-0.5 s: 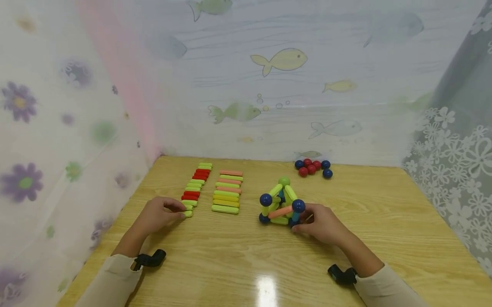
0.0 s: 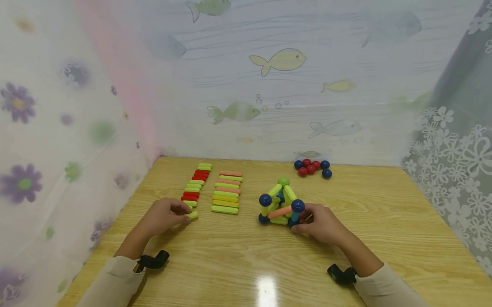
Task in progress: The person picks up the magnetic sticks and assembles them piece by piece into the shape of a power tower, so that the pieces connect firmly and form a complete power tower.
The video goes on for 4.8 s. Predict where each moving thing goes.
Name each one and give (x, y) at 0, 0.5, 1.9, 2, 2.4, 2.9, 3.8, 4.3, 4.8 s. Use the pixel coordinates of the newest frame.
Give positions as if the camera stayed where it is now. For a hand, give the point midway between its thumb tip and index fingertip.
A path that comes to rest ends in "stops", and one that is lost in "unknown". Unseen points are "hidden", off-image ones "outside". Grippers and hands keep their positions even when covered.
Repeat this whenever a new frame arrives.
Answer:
short lime magnetic stick: (191, 216) (215, 198) (281, 199) stops
left hand: (189, 215) (215, 199) (279, 200) (280, 201) (282, 204) (282, 205) (211, 196) (185, 201) (184, 210)

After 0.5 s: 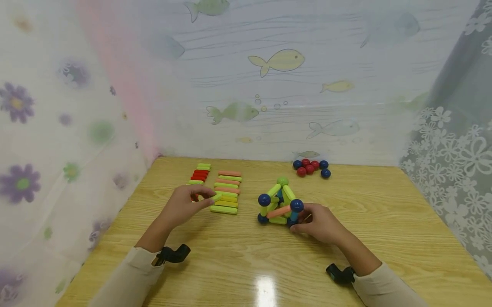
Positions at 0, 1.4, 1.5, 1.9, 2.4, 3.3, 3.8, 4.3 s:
short lime magnetic stick: (214, 198) (280, 199) (281, 200) stops
left hand: (214, 199) (278, 200) (279, 201) (281, 204) (281, 205) (210, 196) (184, 201) (183, 210)

